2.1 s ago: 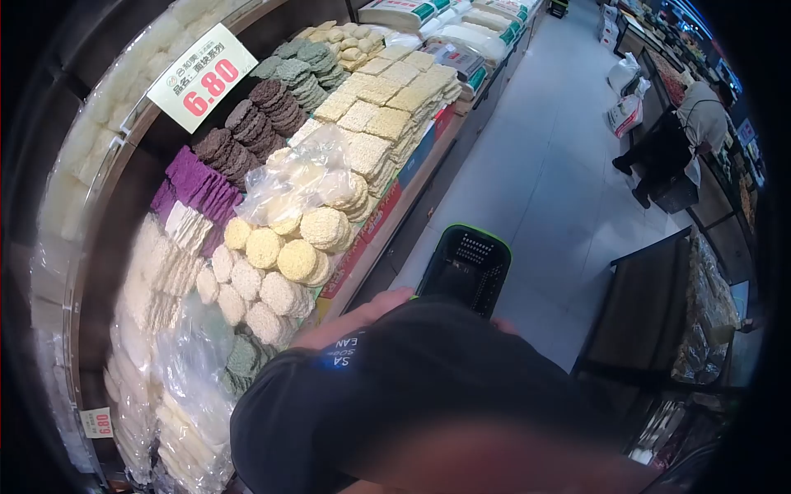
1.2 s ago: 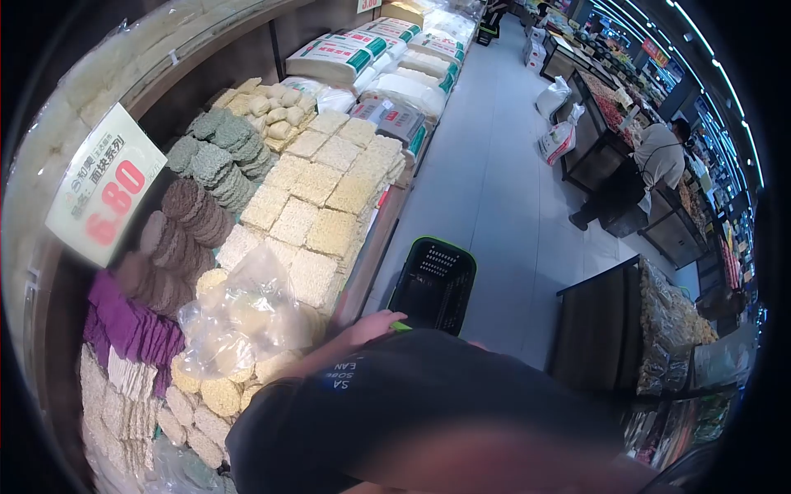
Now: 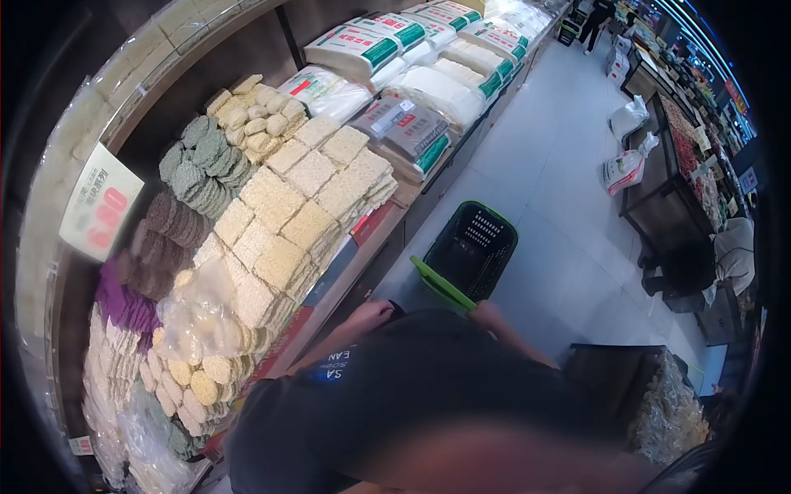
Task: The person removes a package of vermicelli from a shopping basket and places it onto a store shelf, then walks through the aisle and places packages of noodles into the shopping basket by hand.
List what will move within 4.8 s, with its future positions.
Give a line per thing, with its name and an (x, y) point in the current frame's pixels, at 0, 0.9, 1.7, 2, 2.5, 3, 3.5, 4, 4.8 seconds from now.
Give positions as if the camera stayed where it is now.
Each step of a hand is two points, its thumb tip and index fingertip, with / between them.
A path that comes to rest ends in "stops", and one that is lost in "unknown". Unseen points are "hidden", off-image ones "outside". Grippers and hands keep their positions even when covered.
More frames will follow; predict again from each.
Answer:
black shopping basket with green handles: (471, 251) (497, 184) (520, 166) (515, 169) (507, 172) (496, 161) (495, 166) (491, 173) (463, 209)
left hand: (391, 312)/(393, 309) (440, 224)/(440, 223) (475, 211)/(470, 212) (478, 213)/(473, 215) (459, 208)/(456, 207) (441, 210)/(440, 206) (435, 230)/(428, 235) (438, 247)/(435, 250) (411, 350)/(403, 352)
right hand: (468, 315)/(474, 316) (501, 253)/(509, 257) (538, 181)/(541, 189) (539, 174)/(541, 182) (544, 172)/(546, 175) (499, 159)/(502, 156) (507, 145)/(507, 138) (498, 141)/(504, 139) (469, 192)/(474, 190)

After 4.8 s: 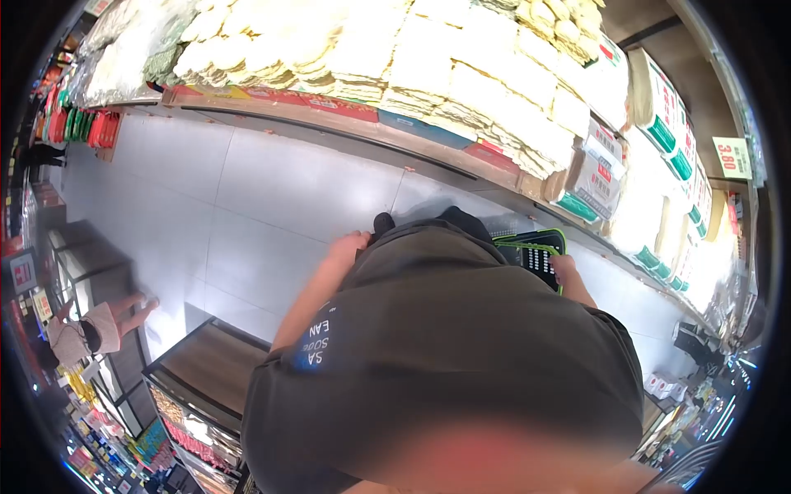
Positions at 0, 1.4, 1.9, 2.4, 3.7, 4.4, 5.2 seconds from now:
black shopping basket with green handles: (531, 256) (458, 206) (490, 227) (510, 247) (496, 247) (502, 227) (502, 227)
left hand: (372, 249)/(366, 240) (289, 147)/(292, 141) (385, 160)/(396, 159) (441, 169)/(449, 171) (447, 186)/(453, 185) (445, 181)/(454, 182) (416, 172)/(428, 171)
right hand: (550, 260)/(553, 265) (463, 225)/(477, 219) (516, 257)/(525, 250) (552, 257)/(558, 254) (444, 235)/(461, 229) (536, 196)/(526, 207) (533, 190)/(527, 205)

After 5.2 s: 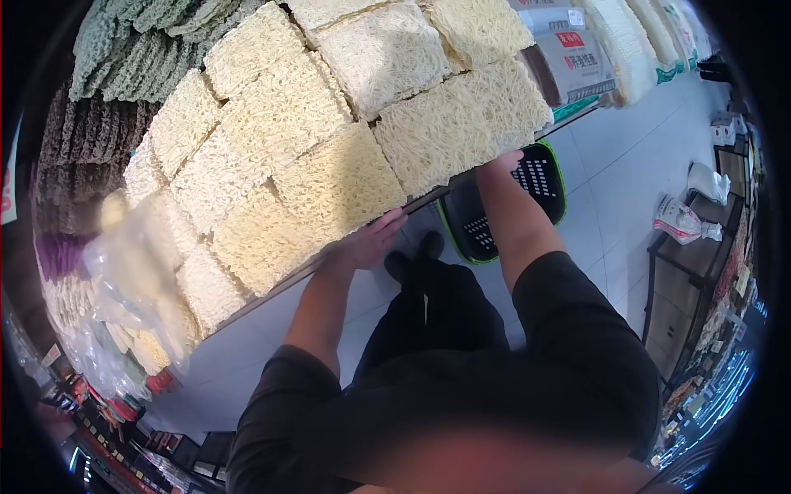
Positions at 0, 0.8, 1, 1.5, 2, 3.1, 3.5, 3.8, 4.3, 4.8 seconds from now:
left hand: (382, 252)/(390, 235) (381, 252)/(386, 239) (381, 250)/(388, 236) (383, 254)/(386, 238) (386, 254)/(392, 230) (336, 351)/(343, 351) (327, 342)/(332, 341) (328, 338)/(331, 337) (338, 342)/(335, 336) (356, 355)/(352, 347)
right hand: (506, 134)/(512, 151) (503, 131)/(513, 149) (501, 128)/(511, 146) (499, 126)/(511, 145) (498, 124)/(512, 144) outside (498, 19)/(519, 11) (491, 18)/(500, 16) (491, 57)/(487, 34) (177, 299)/(144, 266)

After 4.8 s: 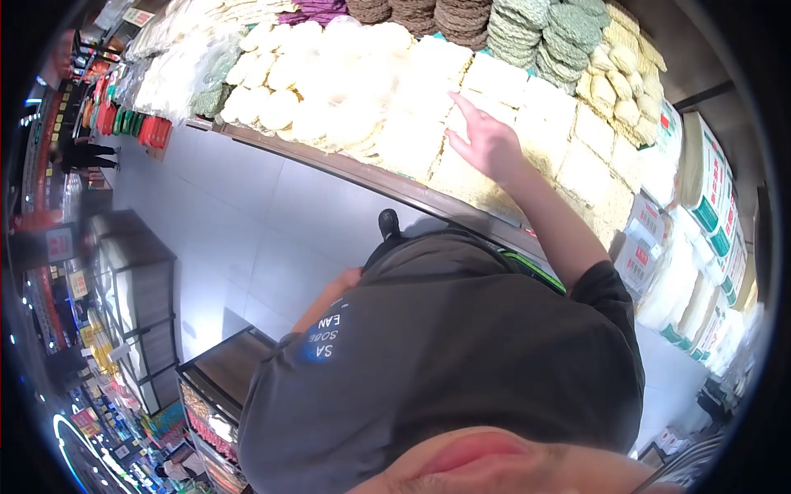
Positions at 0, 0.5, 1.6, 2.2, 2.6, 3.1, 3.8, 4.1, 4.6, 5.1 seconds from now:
crumpled clear plastic bag: (368, 84) (389, 70) (440, 72) stops
left hand: (366, 278)/(365, 273) (345, 277)/(346, 272) (59, 328)/(51, 289) (291, 195)/(291, 176) (278, 279)/(284, 270) (216, 234)/(218, 209) (185, 225)/(191, 215) (194, 214)/(204, 214) unknown
right hand: (453, 133)/(455, 102) (452, 26)/(455, 25) (323, 177)/(323, 181) (357, 183)/(357, 190) (331, 195)/(330, 200) (262, 178)/(264, 182) (189, 133)/(186, 122) (181, 94)/(170, 73) (188, 73)/(179, 51) (181, 72)/(179, 63)

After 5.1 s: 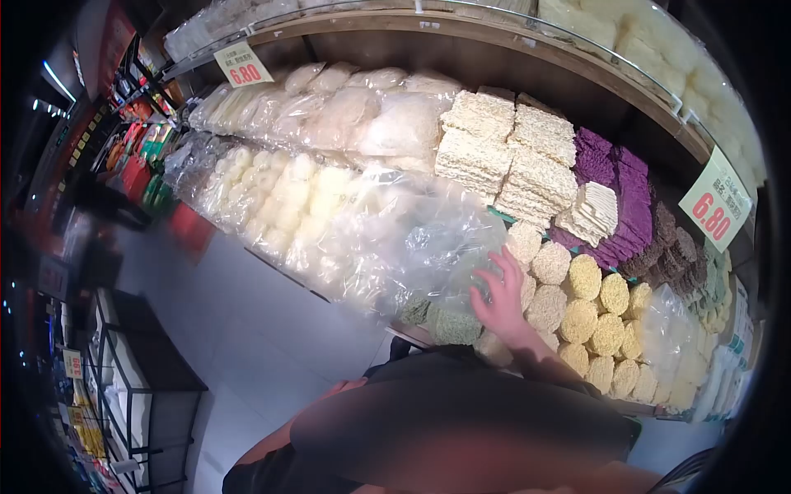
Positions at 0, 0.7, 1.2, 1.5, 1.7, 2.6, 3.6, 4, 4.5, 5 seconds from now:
right hand: (475, 290)/(478, 272) (407, 344)/(399, 346) (436, 400)/(428, 396) (469, 467)/(460, 459) outside (559, 492)/(554, 483) outside outside outside outside

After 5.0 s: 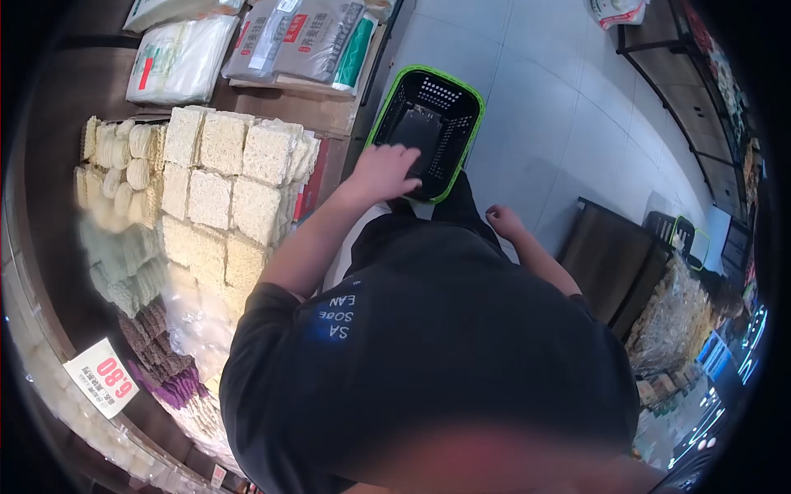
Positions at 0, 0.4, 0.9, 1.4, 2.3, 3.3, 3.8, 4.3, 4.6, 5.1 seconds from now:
black shopping basket with green handles: (426, 133) (426, 133) (422, 134) (428, 126) (433, 160) (477, 93) (502, 62) (502, 16) outside outside
left hand: (412, 183)/(414, 150) (363, 27)/(338, 5) (389, 55)/(381, 23) (481, 176)/(483, 151) (408, 244)/(404, 234) (494, 161)/(485, 155) (518, 114)/(514, 113) (510, 39)/(506, 36) (485, 7)/(485, 7) outside
right hand: (488, 216)/(489, 213) (493, 150)/(492, 147) (475, 103)/(475, 91) (475, 96)/(476, 92) (447, 248)/(444, 239) (533, 173)/(529, 169) (562, 148)/(559, 146) (549, 89)/(545, 89) (539, 47)/(536, 51) (540, 7)/(535, 7)

